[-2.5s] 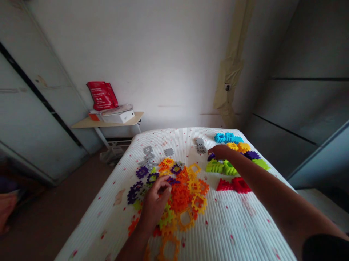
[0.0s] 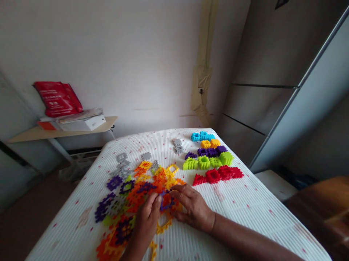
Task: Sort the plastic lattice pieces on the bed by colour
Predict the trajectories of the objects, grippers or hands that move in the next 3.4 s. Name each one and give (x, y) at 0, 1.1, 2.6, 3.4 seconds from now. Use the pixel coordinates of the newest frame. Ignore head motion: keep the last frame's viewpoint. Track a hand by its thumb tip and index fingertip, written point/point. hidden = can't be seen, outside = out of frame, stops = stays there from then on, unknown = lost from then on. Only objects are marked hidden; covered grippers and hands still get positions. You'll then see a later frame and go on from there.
purple open square frame piece: (165, 201) (204, 145) hidden hidden
left hand: (162, 198)/(162, 202) (158, 195)/(160, 193) (131, 189)/(135, 186) (109, 179)/(112, 183)
right hand: (174, 215)/(170, 195) (208, 149)/(202, 140) (201, 151)/(196, 147) (181, 217)/(179, 221)

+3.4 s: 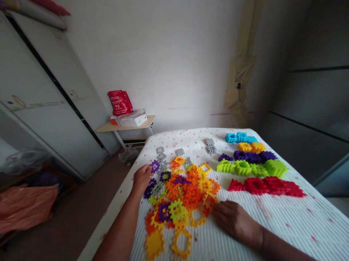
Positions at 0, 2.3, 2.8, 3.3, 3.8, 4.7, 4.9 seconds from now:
purple piece with round hole: (165, 176) (165, 176) (165, 176) (166, 175) (175, 178) (196, 183) (199, 188)
left hand: (154, 166)/(155, 170) (195, 194)/(185, 180) (181, 188)/(181, 182) (164, 182)/(167, 179) unknown
right hand: (217, 218)/(215, 221) (259, 159)/(249, 150) (258, 154)/(249, 146) (224, 204)/(224, 208) (220, 215)/(222, 218) (213, 192)/(205, 185) (211, 196)/(199, 184)

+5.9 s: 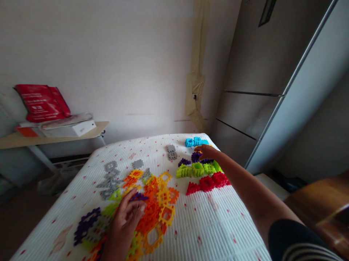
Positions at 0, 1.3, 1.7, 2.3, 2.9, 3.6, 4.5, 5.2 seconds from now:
purple open square frame piece: (91, 219) (91, 219) (88, 220) (99, 215) (95, 216) (98, 209) (142, 196) (147, 199)
left hand: (144, 204)/(136, 190) (76, 215)/(78, 207) (83, 229)/(81, 223) (85, 230)/(85, 226) (84, 221)/(87, 215) (96, 211)/(92, 209) (139, 199)/(132, 193) (142, 204)/(143, 210)

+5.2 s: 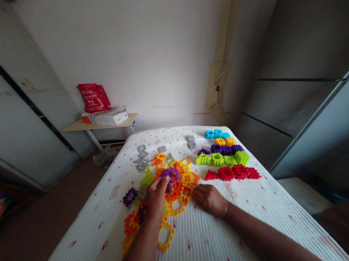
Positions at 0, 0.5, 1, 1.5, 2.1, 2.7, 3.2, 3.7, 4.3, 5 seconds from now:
purple open square frame piece: (172, 175) (180, 180) (181, 183) (215, 141) (216, 147) hidden hidden hidden hidden hidden
purple square lattice piece: (130, 196) (130, 196) (130, 196) (130, 196) (130, 196) (130, 196) (130, 195) (126, 186) (181, 179) (222, 140)
left hand: (168, 177)/(169, 183) (177, 181)/(176, 188) (183, 184)/(180, 192) (175, 181)/(178, 184) (177, 181)/(178, 186) (153, 177)/(154, 178) (128, 204)/(125, 194) (128, 193)/(123, 184) (175, 180)/(181, 177) (170, 184)/(174, 171)
right hand: (193, 197)/(196, 201) (193, 193)/(190, 180) (186, 191)/(182, 179) (215, 147)/(211, 136) (220, 149)/(212, 142) (217, 144)/(212, 136) (204, 200)/(198, 197) (200, 200)/(198, 201) (194, 191)/(191, 174) (221, 147)/(217, 136)

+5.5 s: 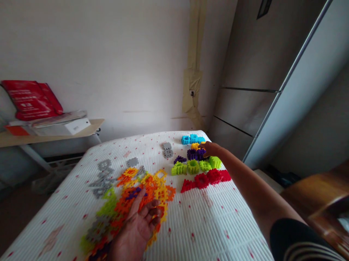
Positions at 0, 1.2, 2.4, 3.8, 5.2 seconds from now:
purple triangular lattice piece: (134, 194) (136, 195) (150, 196) (177, 158) hidden
left hand: (137, 213)/(142, 192) (131, 200)/(134, 193) (150, 200)/(150, 197) (127, 206)/(127, 202) (97, 248)/(103, 242)
right hand: (205, 156)/(199, 147) (174, 208)/(174, 210) (154, 197)/(151, 193) (182, 161)/(177, 157) (170, 227)/(172, 227)

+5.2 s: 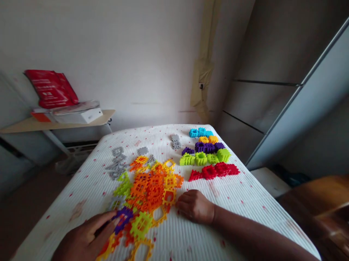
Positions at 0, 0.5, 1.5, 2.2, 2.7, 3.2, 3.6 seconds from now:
purple four-pane window piece: (123, 218) (154, 183) (173, 180) (210, 144) (209, 145) hidden hidden
left hand: (118, 218)/(121, 215) (145, 186)/(151, 182) (158, 195)/(161, 196) (158, 193)/(161, 193) (157, 193)/(160, 193) (113, 196)/(117, 194) (135, 180)/(144, 172)
right hand: (179, 210)/(180, 210) (178, 209)/(179, 208) (177, 189)/(171, 170) (212, 149)/(207, 141) (212, 150)/(207, 142) (209, 141)/(207, 137) (191, 183)/(185, 180)

